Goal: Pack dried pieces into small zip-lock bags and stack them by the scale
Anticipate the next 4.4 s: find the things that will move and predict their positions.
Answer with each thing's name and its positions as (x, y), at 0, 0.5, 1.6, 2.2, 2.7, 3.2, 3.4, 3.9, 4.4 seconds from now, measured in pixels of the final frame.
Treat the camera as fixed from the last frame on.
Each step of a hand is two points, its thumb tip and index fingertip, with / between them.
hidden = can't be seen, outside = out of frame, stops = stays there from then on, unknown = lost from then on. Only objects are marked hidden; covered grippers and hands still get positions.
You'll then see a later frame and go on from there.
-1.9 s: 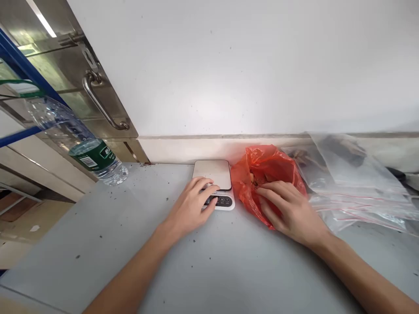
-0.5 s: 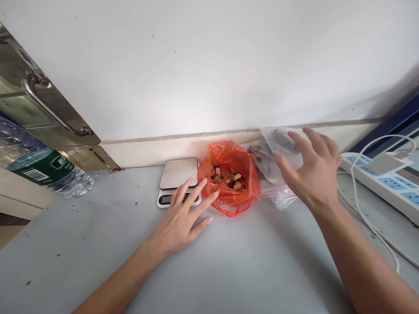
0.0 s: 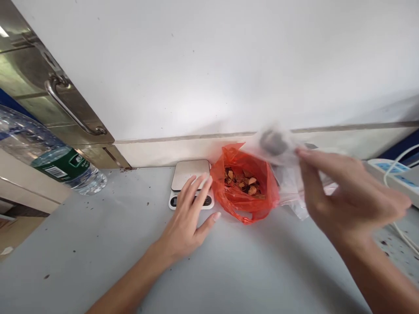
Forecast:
clear zip-lock bag: (278, 148) (208, 192) (204, 215) (202, 213) (201, 214) (204, 211) (206, 211) (208, 200) (221, 190)
left hand: (213, 212)/(210, 177) (185, 188)/(186, 189) (218, 229)/(214, 236) (213, 226)/(218, 241) (212, 225)/(216, 241) (212, 224)/(213, 242) (215, 224)/(216, 238) (199, 206)/(207, 214) (194, 199)/(190, 183)
right hand: (296, 165)/(282, 154) (245, 211)/(227, 173) (208, 233)/(223, 234) (204, 227)/(218, 231) (209, 230)/(214, 223) (209, 227)/(213, 225) (211, 224)/(216, 227) (232, 201)/(225, 203) (219, 211)/(222, 171)

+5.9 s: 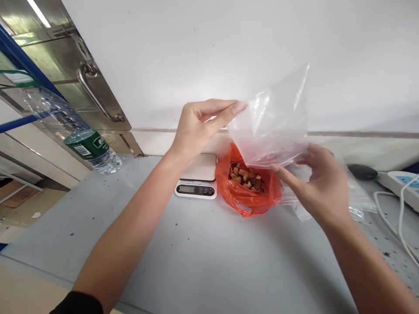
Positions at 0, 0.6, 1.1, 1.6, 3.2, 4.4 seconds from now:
clear zip-lock bag: (272, 122) (200, 154) (164, 169) (165, 178) stops
clear zip-lock bag: hidden hidden hidden hidden (340, 166) (229, 176)
left hand: (241, 106)/(245, 116) (176, 126)/(169, 143) (138, 159)/(140, 159) (153, 176)/(161, 170) (239, 175)/(244, 175) (223, 154)/(213, 158)
right hand: (268, 163)/(283, 152) (200, 153)/(219, 159) (163, 169)/(162, 180) (159, 196)/(153, 197) (343, 144)/(350, 141) (221, 167)/(239, 156)

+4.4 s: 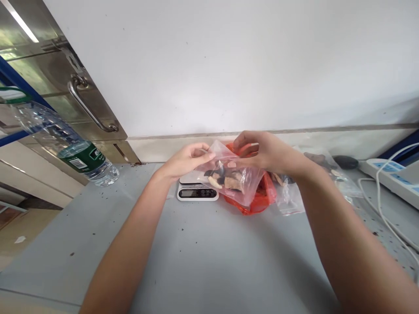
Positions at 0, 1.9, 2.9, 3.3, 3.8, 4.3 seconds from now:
clear zip-lock bag: (232, 175) (241, 146) (252, 135) (218, 138) (156, 140) (157, 181)
left hand: (224, 155)/(213, 160) (215, 144)/(212, 141) (254, 107)/(253, 107) (186, 123)/(184, 126) (136, 164)/(139, 170) (151, 185)/(152, 177)
right hand: (223, 168)/(238, 156) (258, 140)/(266, 143) (265, 166)/(264, 166) (236, 146)/(249, 144) (172, 150)/(165, 146) (165, 196)/(166, 203)

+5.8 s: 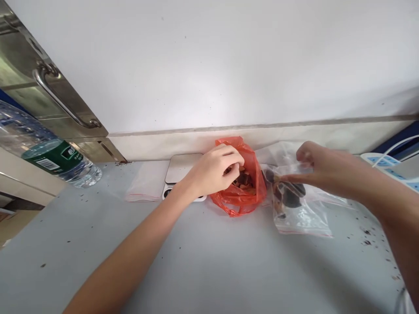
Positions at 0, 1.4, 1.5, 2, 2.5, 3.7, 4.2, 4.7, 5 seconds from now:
clear zip-lock bag: (299, 205) (186, 162) (186, 162) (186, 169) (188, 166) (202, 146) (231, 134) (242, 128) (230, 131)
left hand: (233, 165)/(239, 175) (199, 168)/(189, 167) (204, 174)/(194, 177) (195, 171)/(194, 183) (188, 175)/(183, 188) (190, 134)/(186, 136) (225, 116)/(227, 120) (251, 108)/(242, 108) (207, 111)/(205, 112)
right hand: (278, 170)/(295, 163) (185, 173)/(203, 167) (180, 172)/(200, 169) (180, 177)/(198, 173) (195, 172)/(199, 172) (223, 165)/(219, 154) (249, 162)/(277, 166) (250, 162)/(247, 152) (245, 143)/(254, 149)

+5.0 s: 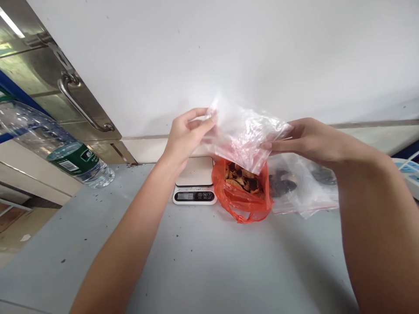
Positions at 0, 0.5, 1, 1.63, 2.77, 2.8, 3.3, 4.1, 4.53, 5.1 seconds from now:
clear zip-lock bag: (244, 135) (191, 158) (143, 181) (151, 184) (157, 184) stops
clear zip-lock bag: (322, 183) (322, 183) (322, 183) (322, 183) (322, 183) (322, 183) (322, 183) (282, 160) (230, 163) (206, 174)
left hand: (220, 116)/(218, 117) (179, 145)/(173, 161) (137, 170)/(141, 179) (146, 190)/(161, 180) (256, 204)/(259, 187) (256, 202)/(258, 186) (274, 197)/(258, 195) (262, 132)/(263, 147) (216, 139)/(220, 142) (192, 144)/(190, 132)
right hand: (259, 148)/(268, 153) (208, 160)/(227, 155) (160, 171)/(158, 182) (160, 206)/(159, 214) (311, 158)/(315, 146) (312, 158)/(318, 146) unknown

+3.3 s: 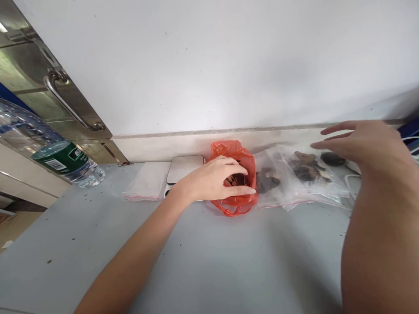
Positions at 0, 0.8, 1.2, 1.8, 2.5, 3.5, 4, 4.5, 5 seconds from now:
clear zip-lock bag: (312, 177) (258, 155) (214, 159) (190, 170) (185, 175) (202, 149) (216, 145) (220, 129) (193, 155)
left hand: (256, 191)/(243, 190) (241, 130)/(246, 145) (203, 138)/(207, 140) (182, 143)/(180, 131) (197, 177)/(197, 186) (186, 137)/(184, 131) (213, 123)/(214, 129) (209, 113)/(213, 118) (181, 123)/(179, 144)

